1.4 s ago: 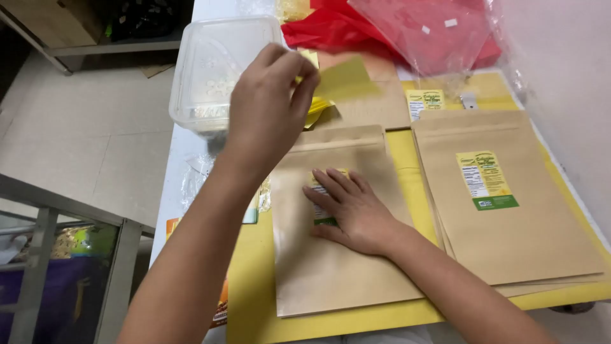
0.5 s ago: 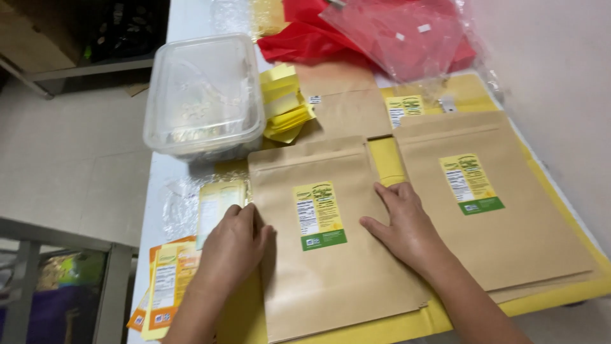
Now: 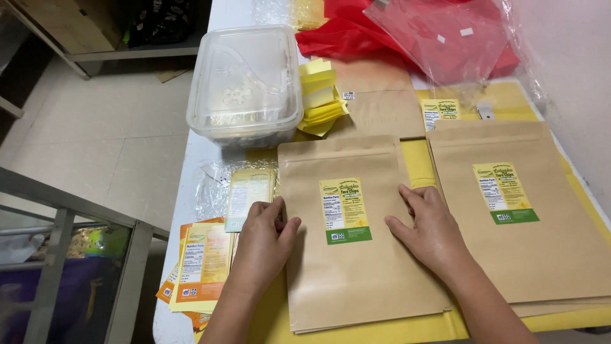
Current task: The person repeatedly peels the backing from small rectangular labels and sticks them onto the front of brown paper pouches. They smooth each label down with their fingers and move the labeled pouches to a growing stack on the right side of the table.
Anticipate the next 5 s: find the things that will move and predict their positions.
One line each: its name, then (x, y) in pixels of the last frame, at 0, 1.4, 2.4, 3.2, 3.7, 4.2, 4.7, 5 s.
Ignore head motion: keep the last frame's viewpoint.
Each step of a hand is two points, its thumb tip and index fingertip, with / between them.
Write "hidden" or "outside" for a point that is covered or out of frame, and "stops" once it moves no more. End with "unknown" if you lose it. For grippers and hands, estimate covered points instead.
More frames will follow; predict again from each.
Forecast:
yellow and green label: (248, 202) (252, 198) (370, 221) (375, 227) stops
left hand: (295, 221)/(283, 230) (247, 206)/(224, 191) (344, 188)/(347, 189) (346, 203)/(348, 205) (348, 205)/(349, 207) (350, 205)/(350, 207) (343, 204)/(346, 205) (343, 203)/(344, 204)

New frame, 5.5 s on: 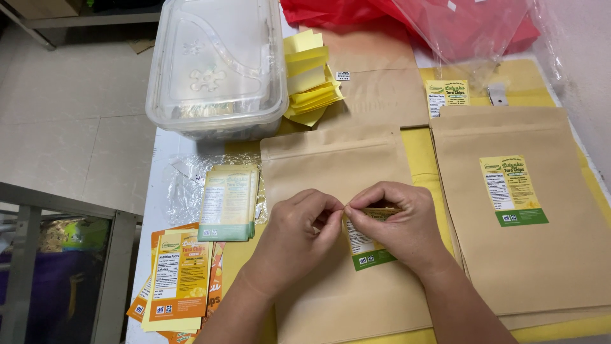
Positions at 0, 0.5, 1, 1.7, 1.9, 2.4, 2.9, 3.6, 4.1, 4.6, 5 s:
right hand: (347, 210)/(354, 213) (347, 210)/(353, 211) (348, 217)/(355, 213) (350, 224)/(353, 215) (351, 224)/(354, 214) (349, 222)/(352, 213) (350, 222)/(351, 213) (350, 223)/(351, 214) (352, 222)/(353, 214) (347, 218)/(355, 220) (348, 217)/(356, 219)

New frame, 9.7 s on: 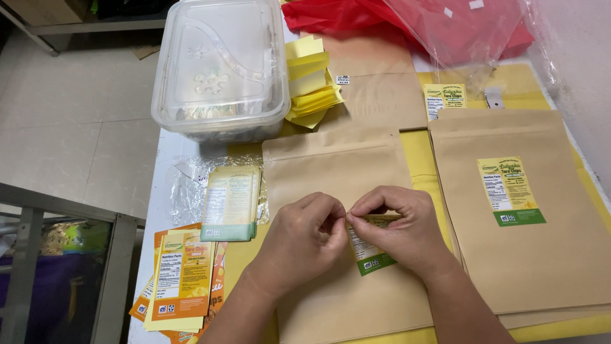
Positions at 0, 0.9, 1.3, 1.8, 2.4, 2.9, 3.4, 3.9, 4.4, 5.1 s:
yellow and green label: (376, 242) (376, 240) (377, 241) (376, 241) (376, 243) (378, 240) (375, 242) (376, 241) (373, 242) (335, 196)
left hand: (338, 222)/(337, 223) (342, 220)/(348, 227) (340, 219)/(346, 227) (340, 218)/(344, 227) (340, 220)/(341, 225) (341, 218)/(344, 223) (340, 220)/(340, 226) (341, 220)/(345, 224) (336, 220)/(339, 225) (351, 228)/(347, 233)
right hand: (348, 219)/(356, 220) (351, 220)/(362, 219) (351, 220)/(360, 219) (351, 220)/(360, 218) (348, 220)/(356, 220) (350, 217)/(358, 219) (349, 220)/(359, 220) (350, 218)/(358, 220) (346, 220)/(356, 223) (354, 221)/(349, 187)

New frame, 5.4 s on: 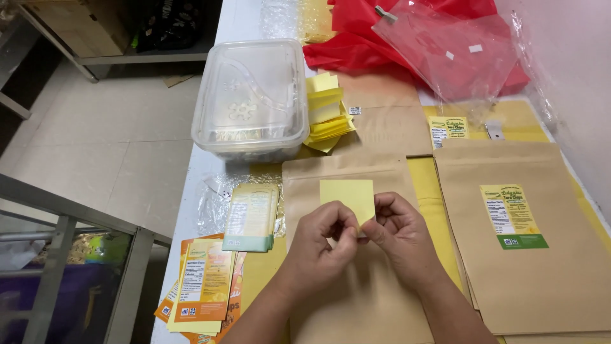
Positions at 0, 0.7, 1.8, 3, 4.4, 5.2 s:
yellow and green label: (347, 205) (361, 195) (366, 229) (347, 227) (349, 227) (349, 219)
yellow backing paper: (347, 202) (339, 186) hidden hidden hidden (360, 263)
left hand: (352, 231)/(352, 237) (344, 204)/(335, 205) (358, 219)/(361, 221) (332, 219)/(322, 213) (305, 232)/(310, 227) (336, 297)/(339, 297)
right hand: (365, 226)/(363, 210) (368, 214)/(363, 198) (364, 220)/(364, 213) (363, 222)/(360, 216) (371, 211)/(361, 198) (340, 192)/(329, 192)

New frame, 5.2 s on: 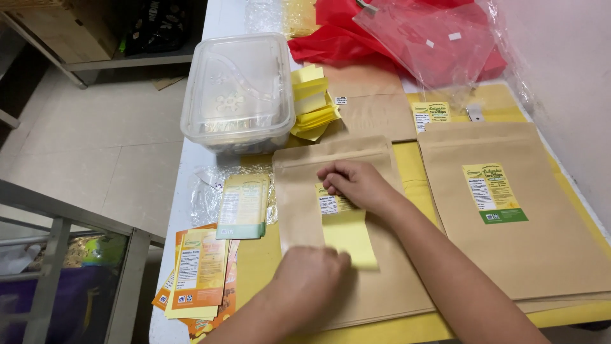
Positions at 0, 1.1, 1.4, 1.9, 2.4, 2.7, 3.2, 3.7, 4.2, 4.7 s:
brown paper pouch: (346, 227) (346, 227) (346, 227) (346, 227) (346, 227) (346, 227) (349, 227) (397, 199) (501, 202) (507, 210)
yellow and green label: (339, 203) (342, 213) (341, 209) (341, 209) (341, 209) (341, 209) (334, 210) (392, 182) (492, 178) (499, 195)
yellow and green label: (241, 210) (241, 210) (241, 210) (241, 210) (241, 210) (241, 210) (241, 210) (241, 210) (245, 204) (280, 193)
yellow backing paper: (349, 240) (315, 72) (305, 72) stops
left hand: (329, 275)/(331, 275) (308, 104)/(315, 86) (277, 223)/(275, 215) (295, 231)/(281, 232) (298, 234)/(284, 228) (301, 244)/(287, 220) (298, 251)/(287, 227) (259, 222)/(257, 202) (243, 202)/(216, 187) (265, 186)/(265, 191)
right hand: (329, 176)/(319, 177) (330, 226)/(325, 191) (372, 220)/(391, 186) (372, 222)/(390, 189) (374, 225)/(392, 185) (385, 220)/(401, 180) (398, 210)/(400, 201) (462, 187)/(467, 178) (561, 183)/(565, 176) (424, 190)/(424, 166)

